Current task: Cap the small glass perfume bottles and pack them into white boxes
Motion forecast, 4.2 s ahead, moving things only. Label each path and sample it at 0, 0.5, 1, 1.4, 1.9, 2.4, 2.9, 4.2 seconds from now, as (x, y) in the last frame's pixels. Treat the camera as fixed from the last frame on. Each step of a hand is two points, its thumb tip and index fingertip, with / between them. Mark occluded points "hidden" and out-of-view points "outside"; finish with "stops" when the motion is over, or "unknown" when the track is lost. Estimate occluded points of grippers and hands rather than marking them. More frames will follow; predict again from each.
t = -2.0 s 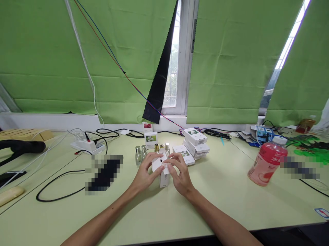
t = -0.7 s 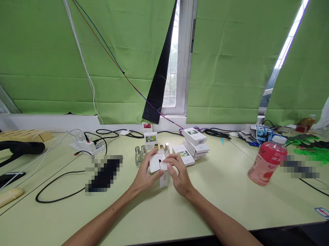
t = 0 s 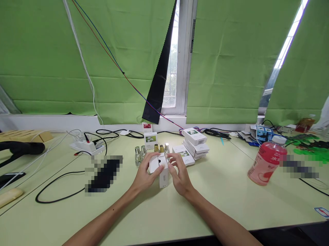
left hand: (162, 163)/(161, 156) (162, 163)/(162, 157) (162, 164)/(162, 155) (161, 163)/(157, 149) (160, 162)/(157, 152) (161, 163)/(163, 152) (160, 163)/(166, 159) (156, 161)/(161, 160)
right hand: (170, 164)/(166, 157) (170, 162)/(165, 155) (169, 162)/(164, 156) (171, 160)/(166, 157) (172, 159)/(168, 157) (174, 158)/(169, 158) stops

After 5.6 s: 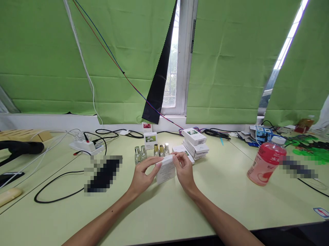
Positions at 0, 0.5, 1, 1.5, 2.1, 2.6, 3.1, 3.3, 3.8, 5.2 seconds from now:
left hand: (160, 164)/(164, 161) (160, 164)/(164, 161) (160, 163)/(164, 161) (159, 163)/(165, 160) (163, 166)/(166, 160) (163, 166)/(166, 160) (163, 166)/(166, 161) (163, 166)/(166, 161) (163, 166)/(167, 161) (168, 183)/(172, 163)
right hand: (174, 155)/(175, 160) (175, 155)/(175, 160) (174, 155)/(176, 158) (174, 156)/(175, 156) (174, 156)/(172, 155) (173, 156)/(172, 153) (172, 157)/(171, 153) (172, 157)/(171, 153) (173, 157)/(169, 156) (173, 155)/(170, 159)

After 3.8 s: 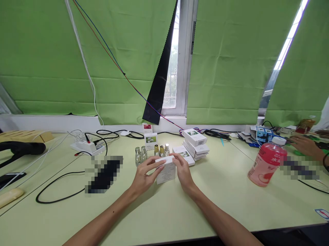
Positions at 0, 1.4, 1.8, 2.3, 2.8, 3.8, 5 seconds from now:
white box with red flower picture: (166, 170) (168, 173) (164, 172) (151, 167) (150, 163) (152, 155) (152, 144)
left hand: (163, 167)/(168, 162) (169, 183)/(172, 164) (165, 180)/(168, 161) (153, 171)/(155, 158) (152, 167)/(155, 155) (150, 158)/(154, 146) (152, 149)/(152, 144)
right hand: (173, 157)/(169, 156) (173, 156)/(171, 159) (171, 157)/(168, 163) (172, 156)/(167, 164) (171, 157)/(167, 164) (170, 157)/(166, 166) (169, 158)/(165, 167)

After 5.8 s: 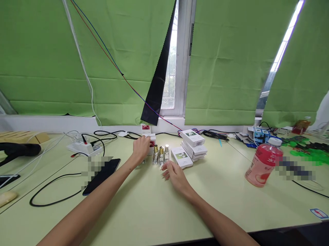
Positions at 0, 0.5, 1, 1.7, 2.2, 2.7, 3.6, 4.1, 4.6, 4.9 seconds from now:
white box with green flower picture: (193, 137) (193, 137) (193, 137) (193, 137) (193, 137) (193, 137) (190, 138) (191, 137) (184, 134) (164, 147)
small clear glass perfume bottle: (140, 152) (140, 152) (143, 159) stops
left hand: (149, 142)/(149, 142) (145, 148)/(143, 150) (146, 151)/(145, 153) (150, 152)/(141, 144) (149, 159)/(140, 147) (148, 157)/(141, 147) (165, 178)/(160, 186) (166, 178)/(160, 187) (165, 174)/(164, 180) (151, 158)/(154, 155)
right hand: (166, 160)/(163, 170) (167, 160)/(162, 170) (166, 160)/(162, 171) (166, 161)/(164, 171) (168, 161)/(165, 170) (168, 161)/(166, 170) (191, 142)/(198, 134) (191, 142)/(197, 135) (184, 143)/(194, 134) (168, 161)/(178, 145)

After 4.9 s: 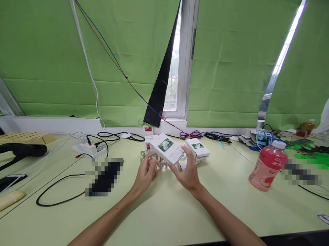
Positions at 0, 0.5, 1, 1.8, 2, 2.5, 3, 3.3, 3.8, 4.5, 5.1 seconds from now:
white box with green flower picture: (168, 148) (160, 160) (161, 161) (163, 166) (163, 169) (162, 176) (162, 179) (161, 180) (163, 179) (163, 180) (163, 189)
left hand: (155, 159)/(157, 156) (154, 156)/(150, 156) (154, 157)/(151, 151) (155, 157)/(157, 153) (156, 159)/(159, 156) (159, 162)/(164, 159) (160, 165)/(163, 165) (161, 166)/(162, 167) (170, 180)/(167, 168) (166, 181)/(168, 168) (162, 193)/(169, 179)
right hand: (171, 162)/(182, 147) (161, 178)/(171, 155) (167, 168)/(172, 155) (163, 177)/(163, 167) (164, 172)/(165, 167) (164, 173)/(165, 165) (165, 176)/(168, 156) (165, 175)/(166, 162) (165, 172)/(170, 160) (171, 163)/(169, 166) (176, 160)/(174, 163)

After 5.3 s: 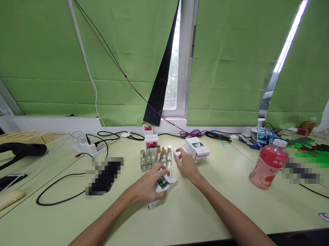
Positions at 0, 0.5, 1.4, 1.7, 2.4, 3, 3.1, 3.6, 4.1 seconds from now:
white box with green flower picture: (162, 187) (163, 186) (163, 187) (163, 188) (160, 189) (157, 189) (157, 189) (155, 188) (157, 186)
glass perfume bottle with silver cap: (169, 155) (170, 156) (172, 161) (173, 162) (169, 163) (169, 165) (169, 165) (169, 165) (172, 167)
left hand: (162, 192)/(170, 178) (164, 192)/(171, 175) (164, 193)/(171, 176) (163, 194)/(171, 178) (163, 195)/(170, 181) (161, 194)/(166, 183) (161, 193)/(165, 183) (162, 188)/(164, 180) (164, 185)/(165, 178)
right hand: (175, 155)/(174, 152) (169, 151)/(167, 148) (173, 154)/(169, 153) (172, 155)/(170, 154) (167, 154)/(172, 155) (166, 156)/(172, 157) (166, 156)/(171, 157) (169, 163)/(168, 154) (173, 166)/(173, 154)

